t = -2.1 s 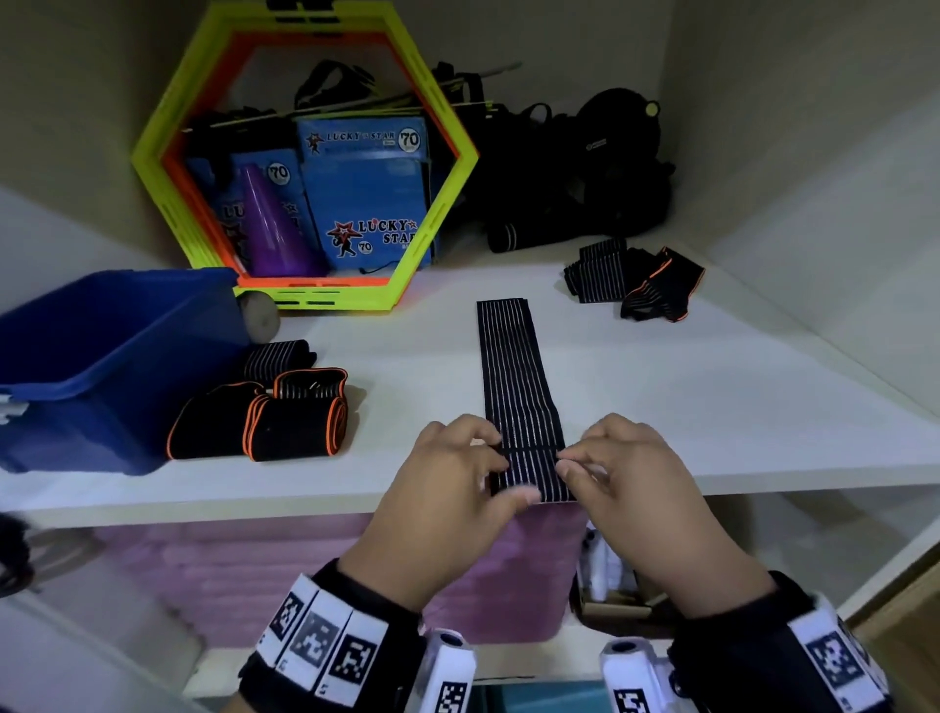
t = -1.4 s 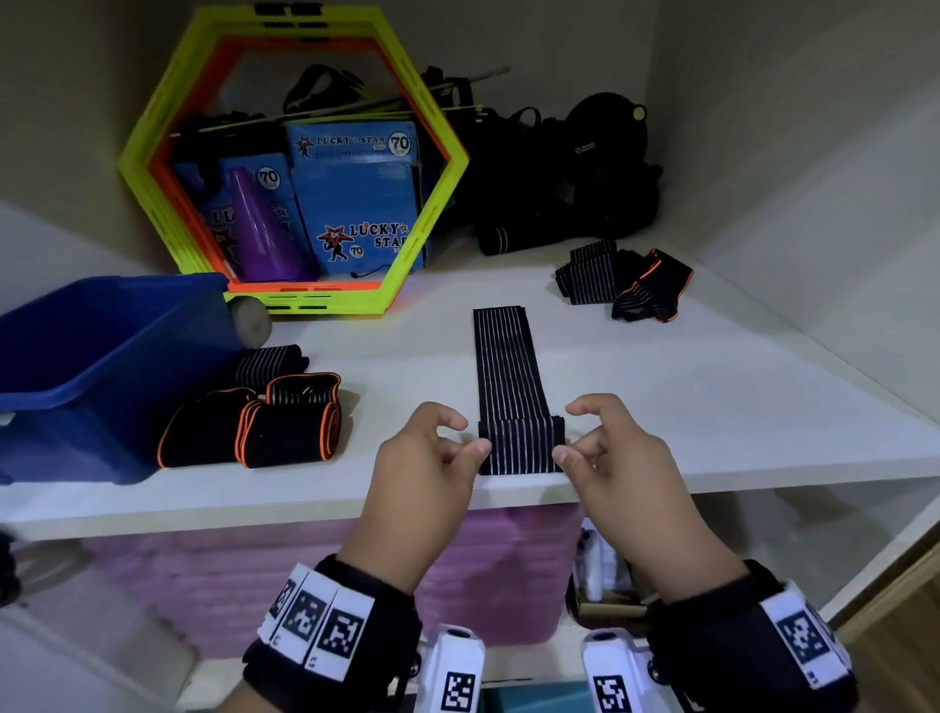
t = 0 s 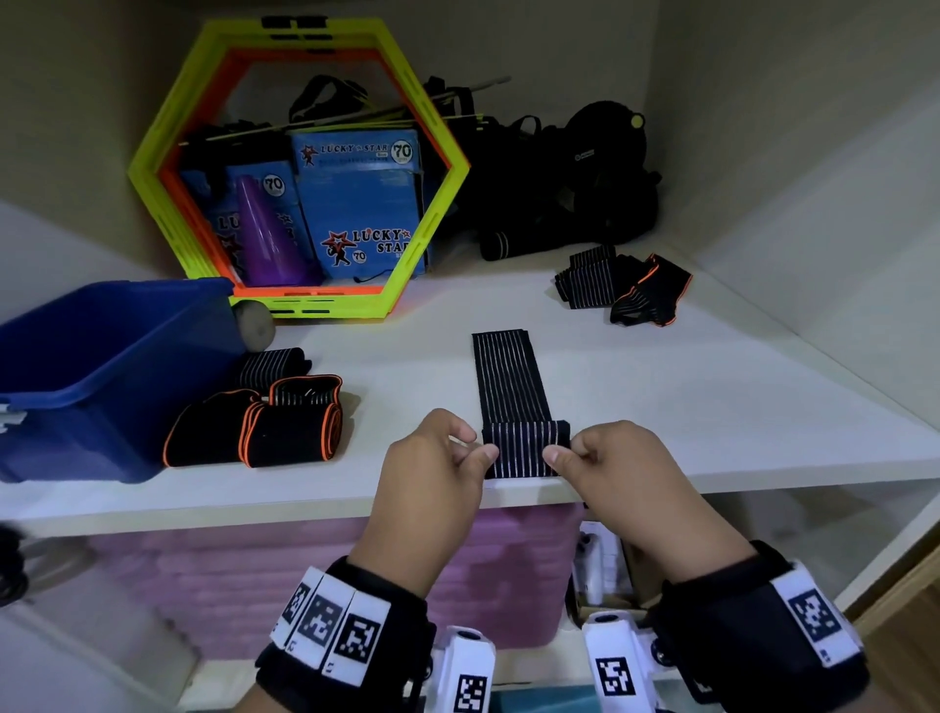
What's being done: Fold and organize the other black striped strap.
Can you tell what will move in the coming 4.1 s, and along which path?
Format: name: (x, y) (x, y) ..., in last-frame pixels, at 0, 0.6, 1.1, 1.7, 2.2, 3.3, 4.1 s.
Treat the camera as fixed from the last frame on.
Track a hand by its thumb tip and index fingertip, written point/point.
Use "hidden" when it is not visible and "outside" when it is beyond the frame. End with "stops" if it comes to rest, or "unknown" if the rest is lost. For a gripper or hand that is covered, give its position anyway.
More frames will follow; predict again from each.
black striped strap: (517, 407) (527, 410) (524, 406) (526, 414) (519, 418) (524, 428) (521, 419)
left hand: (491, 443)/(475, 441) (504, 441)/(506, 430) (518, 486)/(513, 408) (498, 426)/(487, 425) (501, 438)/(502, 451) (499, 430)/(506, 419) (487, 418)/(471, 398)
right hand: (547, 448)/(604, 484) (550, 450)/(549, 425) (541, 468)/(544, 429) (558, 436)/(566, 417) (562, 438)/(547, 436) (559, 427)/(552, 423) (556, 414)/(558, 429)

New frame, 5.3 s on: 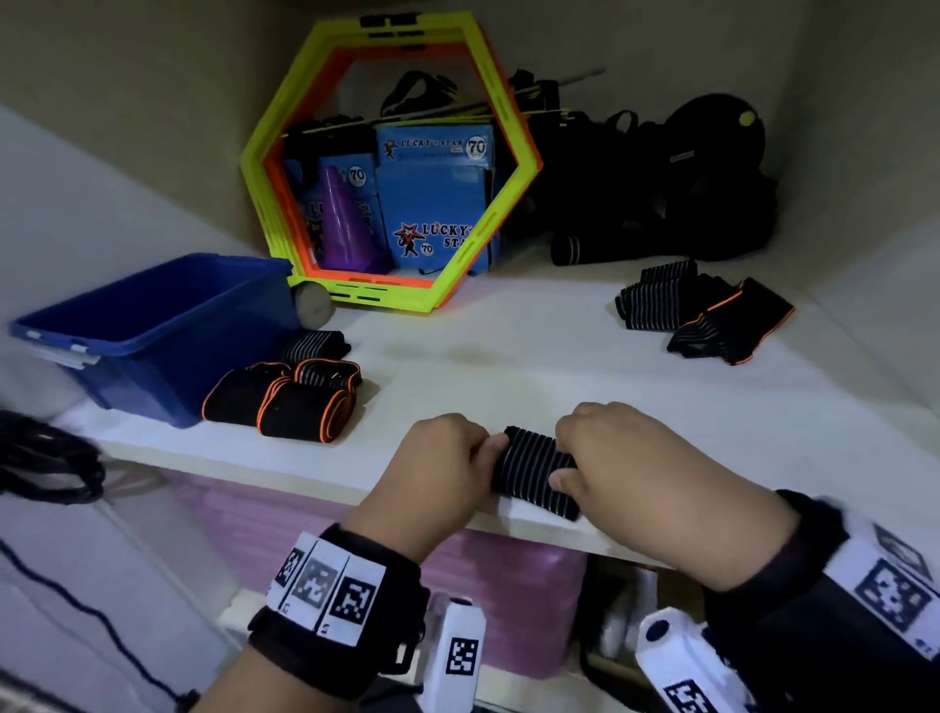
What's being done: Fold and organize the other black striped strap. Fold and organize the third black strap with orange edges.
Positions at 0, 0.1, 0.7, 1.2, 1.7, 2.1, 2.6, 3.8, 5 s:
black striped strap: (535, 470) (535, 472) (459, 400) (386, 362) (373, 349) stops
black strap with orange edges: (731, 320) (731, 320) (731, 320) (731, 320) (731, 320) (752, 296) (717, 323) (740, 392) (740, 365)
black striped strap: (658, 298) (658, 298) (658, 298) (658, 298) (658, 298) (658, 298) (669, 281) (625, 308) (625, 308)
left hand: (500, 429)/(476, 471) (502, 432)/(473, 473) (331, 401)/(330, 386) (317, 411)/(322, 380) (349, 356)/(344, 353) (551, 318)/(539, 318) (656, 330)/(667, 313) (729, 355)/(704, 341) (740, 307)/(743, 299)
right hand: (541, 468)/(557, 455) (545, 472)/(542, 446) (464, 402)/(462, 382) (381, 358)/(378, 341) (425, 336)/(423, 322) (682, 335)/(679, 329) (730, 361)/(726, 336) (788, 408)/(809, 383) (812, 356)/(806, 341)

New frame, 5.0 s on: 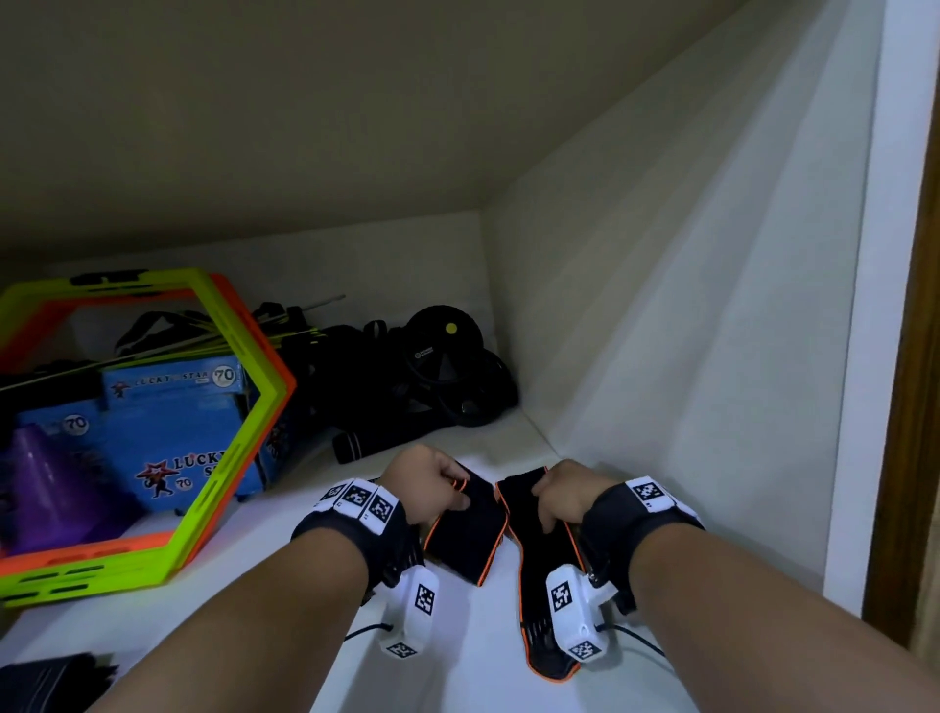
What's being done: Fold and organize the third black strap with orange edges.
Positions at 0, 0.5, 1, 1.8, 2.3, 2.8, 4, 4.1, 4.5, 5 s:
black strap with orange edges: (514, 529) (503, 524) (391, 548) outside outside outside outside outside outside outside
left hand: (470, 498)/(472, 487) (423, 474)/(438, 446) (385, 477)/(384, 455) (218, 509)/(204, 466) (85, 485)/(75, 446) outside outside outside (217, 601)/(203, 628) (253, 584)/(259, 587)
right hand: (538, 526)/(536, 507) (531, 489)/(525, 461) (501, 450)/(502, 428) (257, 557)/(257, 530) (136, 491)/(139, 439) (85, 442)/(29, 389) outside outside (330, 624)/(321, 614) (330, 589)/(314, 585)

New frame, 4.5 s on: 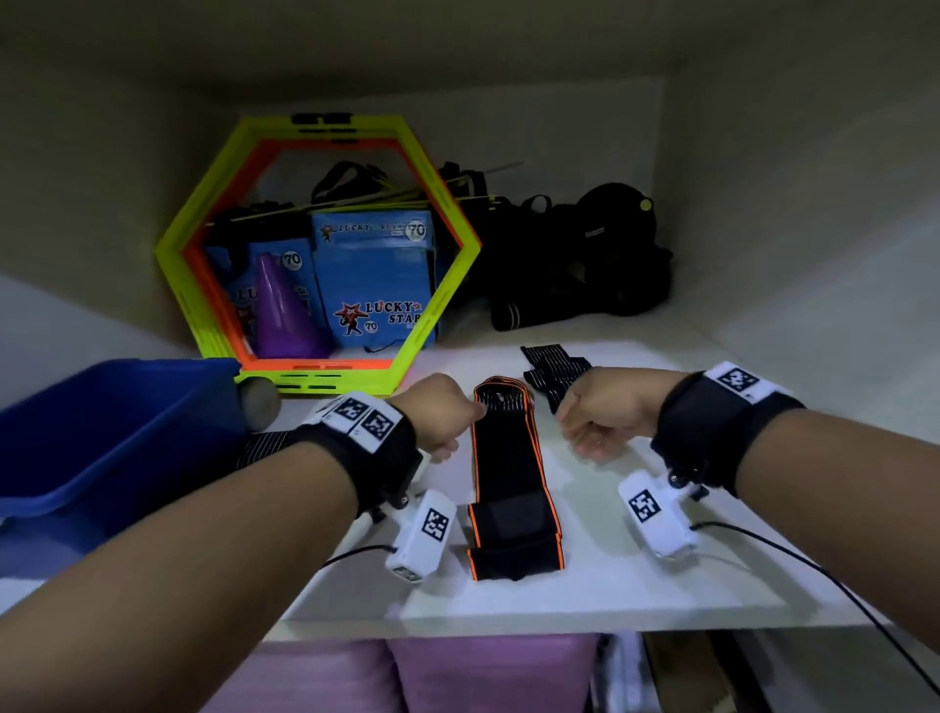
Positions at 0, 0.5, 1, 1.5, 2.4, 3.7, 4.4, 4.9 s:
black strap with orange edges: (510, 479) (509, 487) (518, 491) (530, 490) (526, 486) (518, 483) stops
left hand: (483, 405)/(467, 424) (486, 404)/(488, 407) (480, 394)/(480, 402) (496, 395)/(488, 406) (488, 430)/(484, 436) (529, 549)/(522, 519) (521, 559)/(512, 539) (513, 558)/(498, 579)
right hand: (580, 437)/(574, 428) (552, 418)/(538, 413) (534, 409)/(535, 408) (536, 420)/(542, 422) (555, 459)/(554, 459) (537, 540)/(543, 521) (535, 560)/(540, 537) (536, 567)/(555, 576)

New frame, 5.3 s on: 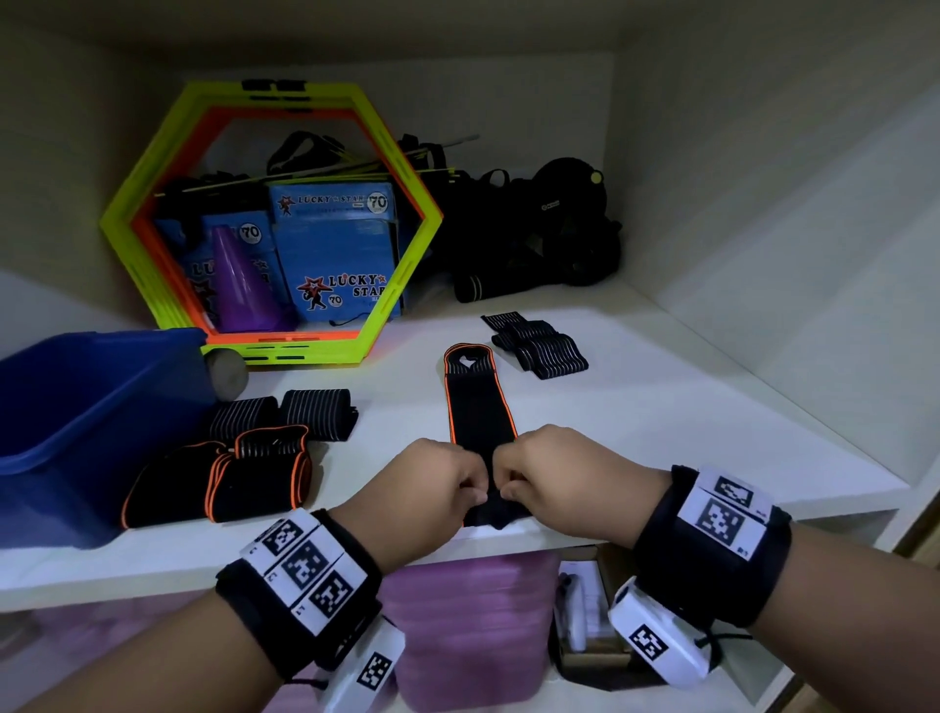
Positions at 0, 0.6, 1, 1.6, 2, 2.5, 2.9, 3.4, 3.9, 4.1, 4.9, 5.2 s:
black strap with orange edges: (480, 426) (483, 445) (483, 430) (490, 434) (485, 435) (482, 434) (481, 434) (499, 446) (490, 452) (485, 456) (490, 445) (498, 451)
left hand: (483, 493)/(479, 500) (495, 542)/(489, 507) (480, 495)/(484, 483) (468, 463)/(445, 491) (476, 467)/(458, 467) (478, 480)/(485, 461) (516, 521)/(485, 458) (469, 462)/(452, 456) (474, 463)/(471, 459) (470, 470)/(469, 465) (463, 464)/(445, 446) (463, 445)/(447, 463)
right hand: (505, 490)/(513, 492) (506, 544)/(502, 500) (513, 503)/(500, 474) (512, 470)/(520, 459) (509, 471)/(516, 447) (515, 476)/(509, 461) (511, 506)/(495, 455) (526, 462)/(530, 440) (523, 460)/(511, 456) (504, 487)/(504, 454) (519, 462)/(523, 449) (524, 454)/(529, 445)

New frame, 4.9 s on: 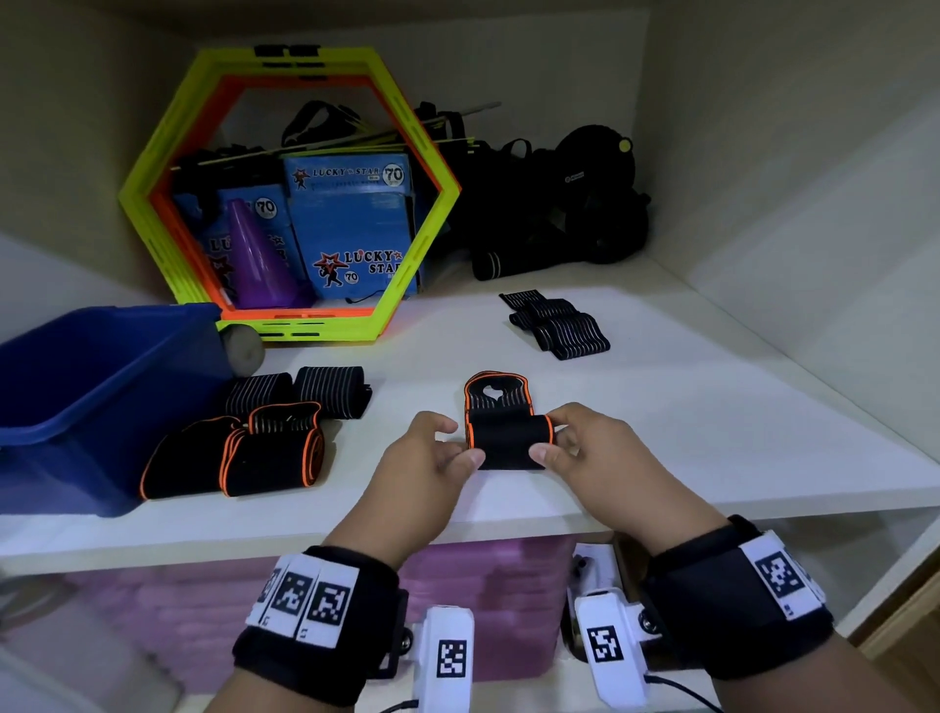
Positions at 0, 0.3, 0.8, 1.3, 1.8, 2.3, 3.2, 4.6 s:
black strap with orange edges: (504, 426) (512, 433) (517, 444) (523, 437) (474, 417) (401, 367) (375, 364) (309, 353)
left hand: (476, 445)/(458, 427) (476, 426)/(460, 444) (483, 431)/(480, 440) (493, 431)/(494, 419) (432, 417)/(435, 421) (251, 437)/(239, 441) (315, 379)/(309, 374) (301, 390)/(290, 374)
right hand: (534, 445)/(539, 432) (539, 437)/(545, 427) (539, 440)/(542, 419) (540, 453)/(521, 413) (493, 426)/(473, 398) (411, 370)/(403, 351) (387, 366)/(376, 344) (319, 358)/(309, 335)

